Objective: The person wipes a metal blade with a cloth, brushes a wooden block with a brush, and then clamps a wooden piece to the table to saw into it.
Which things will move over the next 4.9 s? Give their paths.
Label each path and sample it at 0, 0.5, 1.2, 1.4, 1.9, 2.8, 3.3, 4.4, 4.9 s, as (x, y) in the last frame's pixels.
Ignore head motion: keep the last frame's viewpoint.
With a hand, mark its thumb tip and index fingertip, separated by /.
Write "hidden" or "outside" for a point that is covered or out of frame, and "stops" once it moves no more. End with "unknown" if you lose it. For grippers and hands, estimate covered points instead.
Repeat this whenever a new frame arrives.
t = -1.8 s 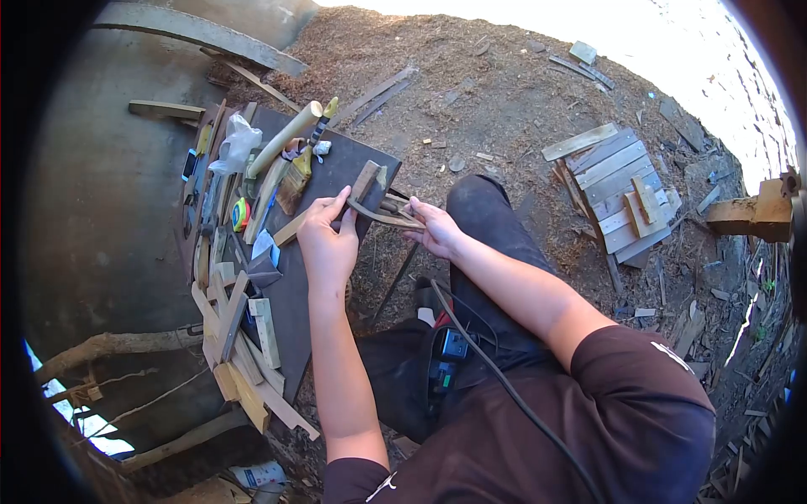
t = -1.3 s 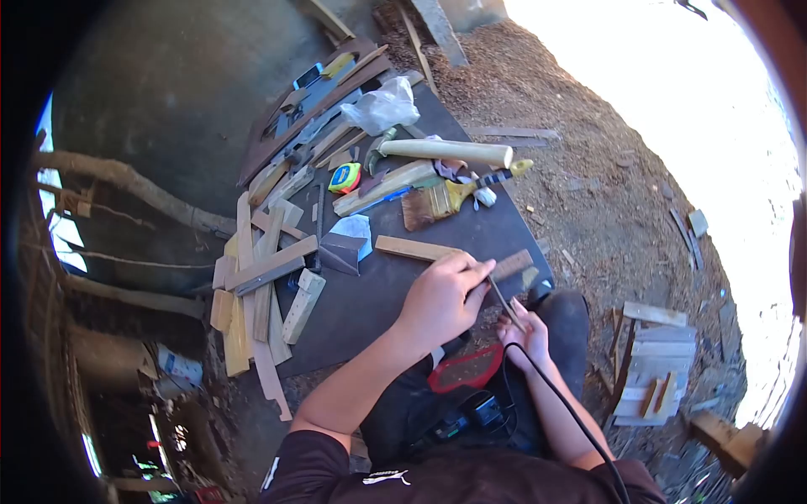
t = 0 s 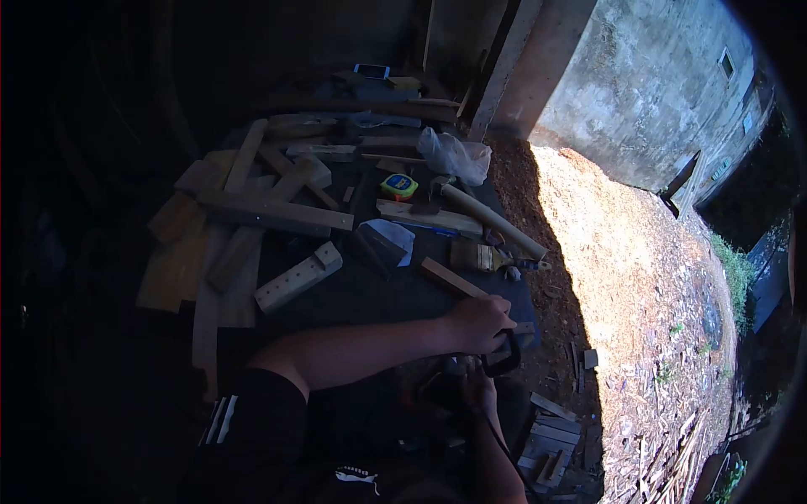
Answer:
black metal C-clamp: (511, 359) (523, 363) (531, 358) (531, 357) (530, 360) (523, 366) (521, 363) hidden hidden
left hand: (500, 337)/(510, 327) (501, 332)/(507, 325) (501, 331)/(498, 326) (498, 333)/(502, 324) (499, 333)/(506, 327) (497, 330)/(506, 325) (495, 332)/(502, 328) (512, 348)/(520, 340) (503, 383)/(501, 379)

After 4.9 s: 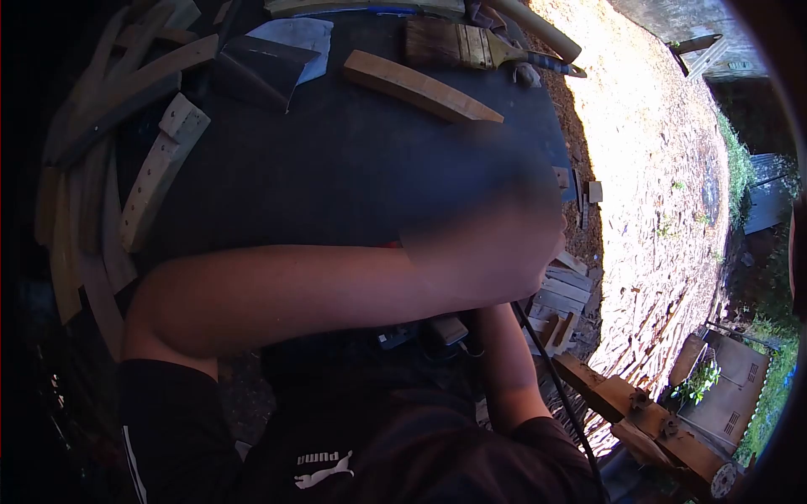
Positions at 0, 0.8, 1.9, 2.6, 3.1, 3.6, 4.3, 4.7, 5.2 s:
black metal C-clamp: hidden (529, 186) (533, 222) (538, 226) (539, 222) (547, 227) (544, 228) (537, 222) (535, 224)
left hand: (518, 267)/(515, 258) (523, 263)/(516, 260) (521, 243)/(508, 162) (520, 242)/(510, 155) (521, 240)/(514, 156) (524, 242)/(514, 165) (523, 240)/(513, 161) (530, 245)/(519, 157) (533, 244)/(520, 167)
right hand: (494, 219)/(474, 208) (488, 214)/(470, 204) (480, 207)/(464, 200) (492, 200)/(477, 194) (483, 199)/(468, 193) (511, 196)/(497, 190) (527, 180)/(511, 175) (622, 186)/(604, 189) (531, 130)/(551, 150)

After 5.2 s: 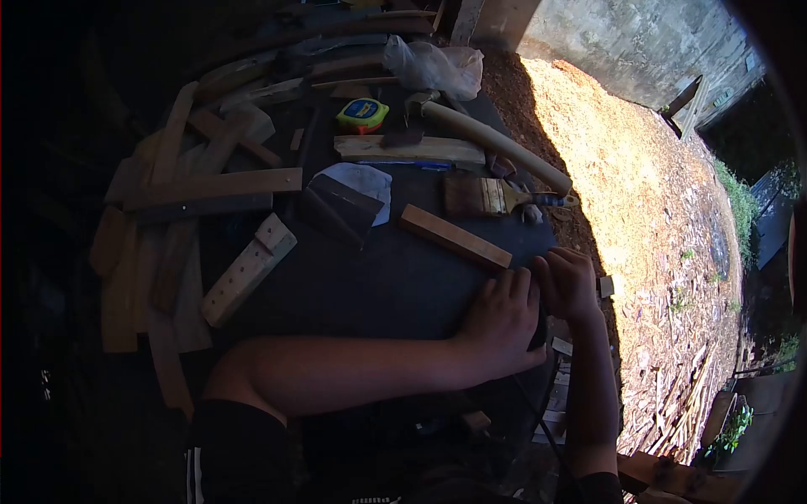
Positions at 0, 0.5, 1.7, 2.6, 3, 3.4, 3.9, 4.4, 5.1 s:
saw blade with cloth-wrapped handle: (499, 165) (499, 165) (499, 165) (499, 165) (499, 165) (499, 165) (499, 165) (506, 169) (486, 180)
wide paintbrush with yellow handle: (501, 197) (501, 197) (501, 197) (501, 197) (501, 197) (501, 197) (501, 197) (501, 197) (469, 204)
left hand: (539, 345)/(527, 291) (538, 350)/(530, 287) (495, 332)/(497, 288) (272, 214)/(264, 205) (281, 211)/(272, 203) (429, 187)/(433, 171) (490, 160)/(499, 158) (491, 156)/(498, 157) (470, 168)/(481, 166)
right hand: (535, 262)/(550, 274) (540, 281)/(553, 279) (565, 337)/(572, 314) (522, 374)/(533, 360) stops

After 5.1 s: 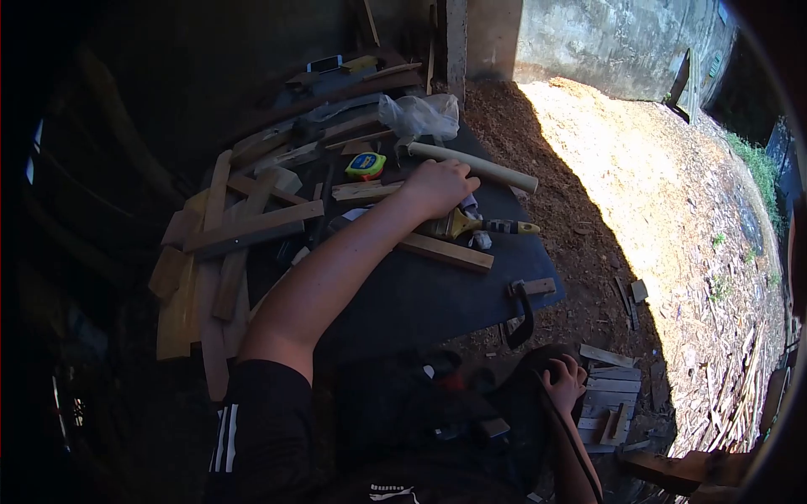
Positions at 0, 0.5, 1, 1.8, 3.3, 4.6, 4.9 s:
saw blade with cloth-wrapped handle: (468, 200) (462, 201) (466, 197) (429, 95) (574, 267) (546, 266) (553, 300)
wide paintbrush with yellow handle: (459, 223) (456, 224) (459, 216) (430, 193) (473, 230) stops
left hand: (453, 193)/(464, 190) (452, 194)/(461, 192) (454, 186)/(464, 186) (426, 120)/(427, 115) (553, 338)/(583, 309) (539, 315)/(543, 290) (491, 293)/(501, 260)
right hand: (546, 376)/(551, 365) (546, 376)/(552, 364) (546, 376)/(552, 364) (545, 374)/(551, 362) (552, 370)/(551, 345) (556, 346)/(569, 299) (556, 368)/(571, 319)

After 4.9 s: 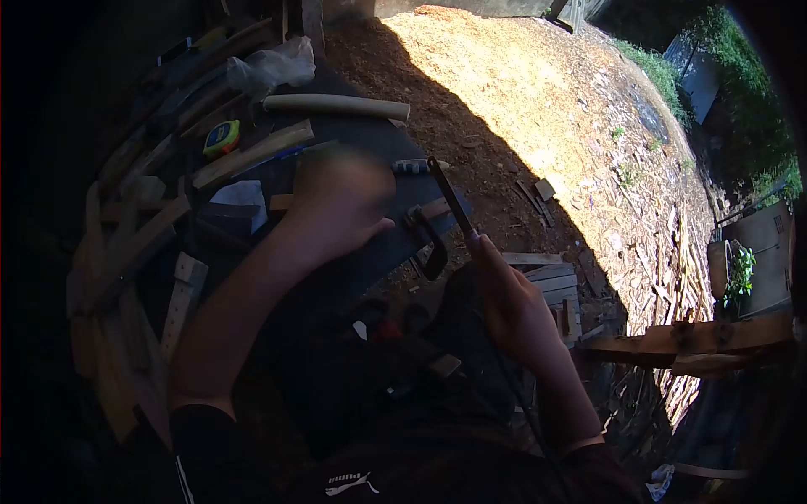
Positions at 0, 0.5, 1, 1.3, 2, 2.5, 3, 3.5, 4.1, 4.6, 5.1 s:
saw blade with cloth-wrapped handle: (460, 217) (460, 223) (463, 222) (468, 231) (454, 216) (450, 218) (457, 227) (443, 205) (455, 240) (467, 220) (454, 215)
left hand: (388, 230)/(388, 190) (408, 234)/(415, 204) (418, 245)/(435, 213) (416, 235)/(433, 213) (415, 229)/(428, 212) stops
right hand: (488, 289)/(487, 233) (483, 292)/(482, 236) (491, 289)/(482, 234) (499, 297)/(485, 245) (491, 283)/(473, 230) (483, 281)/(466, 235) (488, 288)/(472, 242) (483, 269)/(462, 222) (484, 300)/(464, 259) (502, 288)/(485, 240) (491, 276)/(471, 230)

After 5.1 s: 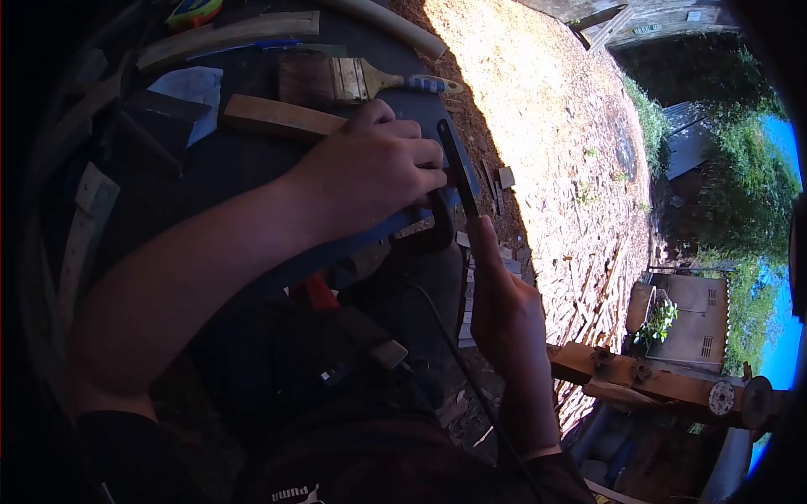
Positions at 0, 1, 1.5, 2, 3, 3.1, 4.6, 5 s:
saw blade with cloth-wrapped handle: (465, 194) (455, 162) (460, 171) (466, 202) (459, 167) (458, 165) (461, 179) (469, 209)
right hand: (484, 279)/(482, 221) (473, 265)/(480, 189) (477, 274)/(482, 205) (475, 289)/(484, 226) (483, 260)/(484, 203) (478, 256)/(477, 196) (483, 278)/(481, 211) (481, 282)/(483, 218)

